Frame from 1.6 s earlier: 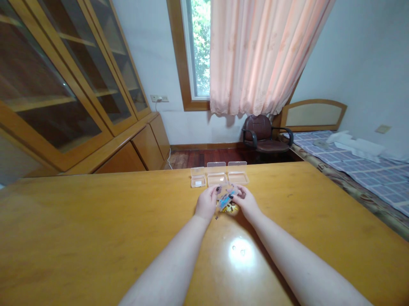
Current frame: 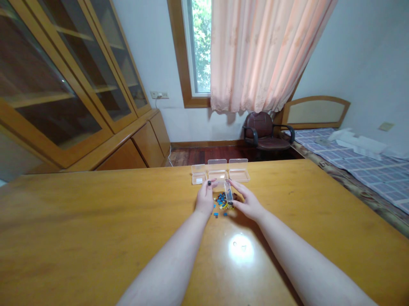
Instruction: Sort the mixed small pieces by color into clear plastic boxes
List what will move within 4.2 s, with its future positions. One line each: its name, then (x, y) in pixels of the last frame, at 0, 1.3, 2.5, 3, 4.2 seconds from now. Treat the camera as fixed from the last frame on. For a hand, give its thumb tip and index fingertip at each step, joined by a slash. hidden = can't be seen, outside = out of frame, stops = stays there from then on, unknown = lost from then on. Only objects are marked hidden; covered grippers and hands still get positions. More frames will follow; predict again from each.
clear plastic hinged box: (223, 189) (224, 188) (258, 166) (262, 173) (264, 175)
left hand: (211, 183)/(215, 181) (207, 181)/(212, 184) (208, 179)/(213, 181) (228, 198)/(228, 187) (226, 195)/(225, 200)
right hand: (230, 203)/(228, 181) (234, 193)/(230, 182) (259, 177)/(258, 177) (262, 180)/(260, 180) (234, 188)/(232, 187)

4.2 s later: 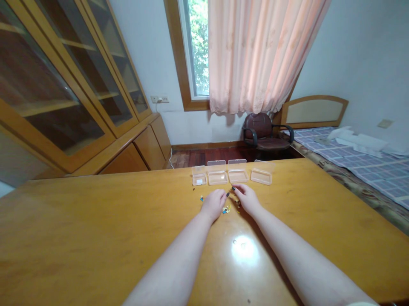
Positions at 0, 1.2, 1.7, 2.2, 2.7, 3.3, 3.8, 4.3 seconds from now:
left hand: (226, 195)/(225, 200) (230, 204)/(222, 189) (229, 199)/(232, 195) (226, 195)/(230, 194) (222, 189)/(225, 184) (224, 191)/(224, 184) (221, 194)/(222, 188) (239, 227)/(238, 201)
right hand: (233, 189)/(231, 187) (232, 188)/(231, 188) (226, 189)/(222, 188) (237, 188)/(228, 185) (224, 189)/(220, 187) (226, 187)/(221, 187) (244, 183)/(239, 184) (248, 180)/(241, 183)

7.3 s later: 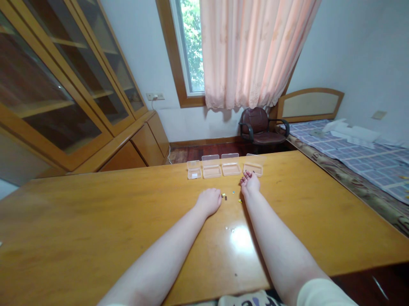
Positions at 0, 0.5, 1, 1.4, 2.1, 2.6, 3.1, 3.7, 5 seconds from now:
clear plastic hinged box: (254, 167) (254, 167) (254, 167) (254, 167) (254, 167) (250, 165) (242, 165) (231, 167) (230, 167)
small clear box with white label: (194, 171) (194, 171) (194, 171) (194, 171) (194, 171) (194, 170) (191, 172) (180, 173) (180, 173)
clear plastic hinged box: (212, 168) (212, 168) (212, 168) (212, 168) (212, 168) (212, 168) (206, 168) (196, 170) (195, 171)
clear plastic hinged box: (231, 166) (231, 166) (231, 166) (231, 166) (231, 166) (231, 166) (224, 166) (213, 168) (212, 168)
pile of small colored pieces: (221, 197) (213, 201) (206, 202) (213, 202) (217, 201) (214, 203) stops
left hand: (220, 195)/(218, 198) (208, 191)/(208, 195) (192, 196)/(194, 188) (212, 206)/(211, 193) (222, 201)/(222, 188) (208, 184)/(205, 173) (204, 185)/(202, 175) (196, 189)/(192, 178) (195, 188)/(191, 177)

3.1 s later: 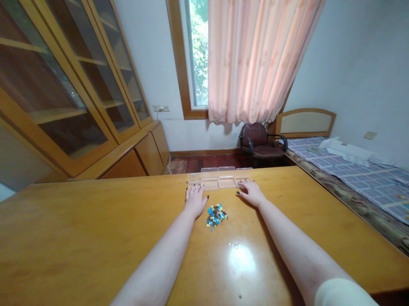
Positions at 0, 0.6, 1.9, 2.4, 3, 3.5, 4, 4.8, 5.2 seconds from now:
clear plastic hinged box: (244, 178) (233, 179) stops
small clear box with white label: (194, 183) (183, 184) stops
clear plastic hinged box: (210, 180) (199, 182) stops
clear plastic hinged box: (227, 178) (216, 180) stops
left hand: (206, 197)/(204, 186) (198, 201)/(194, 189) (197, 200)/(194, 188) (193, 199)/(190, 189) (193, 198)/(189, 188) (190, 195)/(187, 188) (193, 199)/(188, 189) (195, 199)/(193, 188) (229, 199)/(230, 187)
right hand: (238, 193)/(238, 186) (224, 194)/(226, 183) (222, 196)/(224, 185) (230, 179)/(234, 169) (233, 178)/(236, 167) (229, 192)/(230, 181) unknown

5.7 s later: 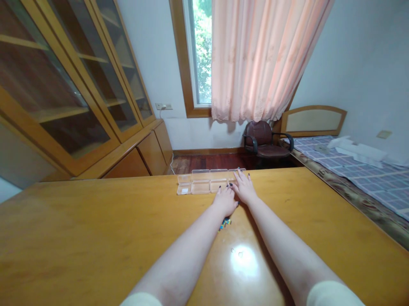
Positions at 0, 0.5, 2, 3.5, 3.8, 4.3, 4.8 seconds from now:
left hand: (239, 202)/(236, 188) (238, 201)/(236, 187) (216, 198)/(214, 185) (218, 227)/(208, 207) (209, 208)/(209, 200) (207, 206)/(208, 207) (220, 221)/(222, 206)
right hand: (233, 183)/(234, 173) (235, 182)/(234, 175) (232, 196)/(235, 185) (224, 231)/(232, 205) (228, 210)/(229, 200) (230, 210)/(225, 206) (230, 211)/(224, 207)

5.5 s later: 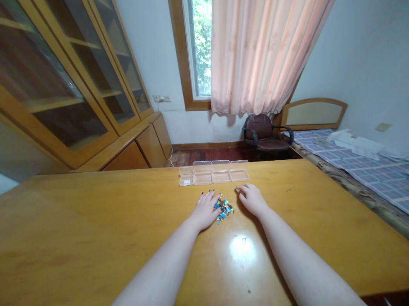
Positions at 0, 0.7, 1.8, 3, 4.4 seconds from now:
left hand: (220, 210)/(221, 195) (221, 210)/(222, 198) (221, 211)/(222, 198) (211, 204)/(217, 204) (211, 207)/(213, 200)
right hand: (240, 194)/(235, 191) (235, 203)/(227, 201) (231, 204)/(226, 200) (225, 209)/(220, 196) (223, 208)/(220, 196)

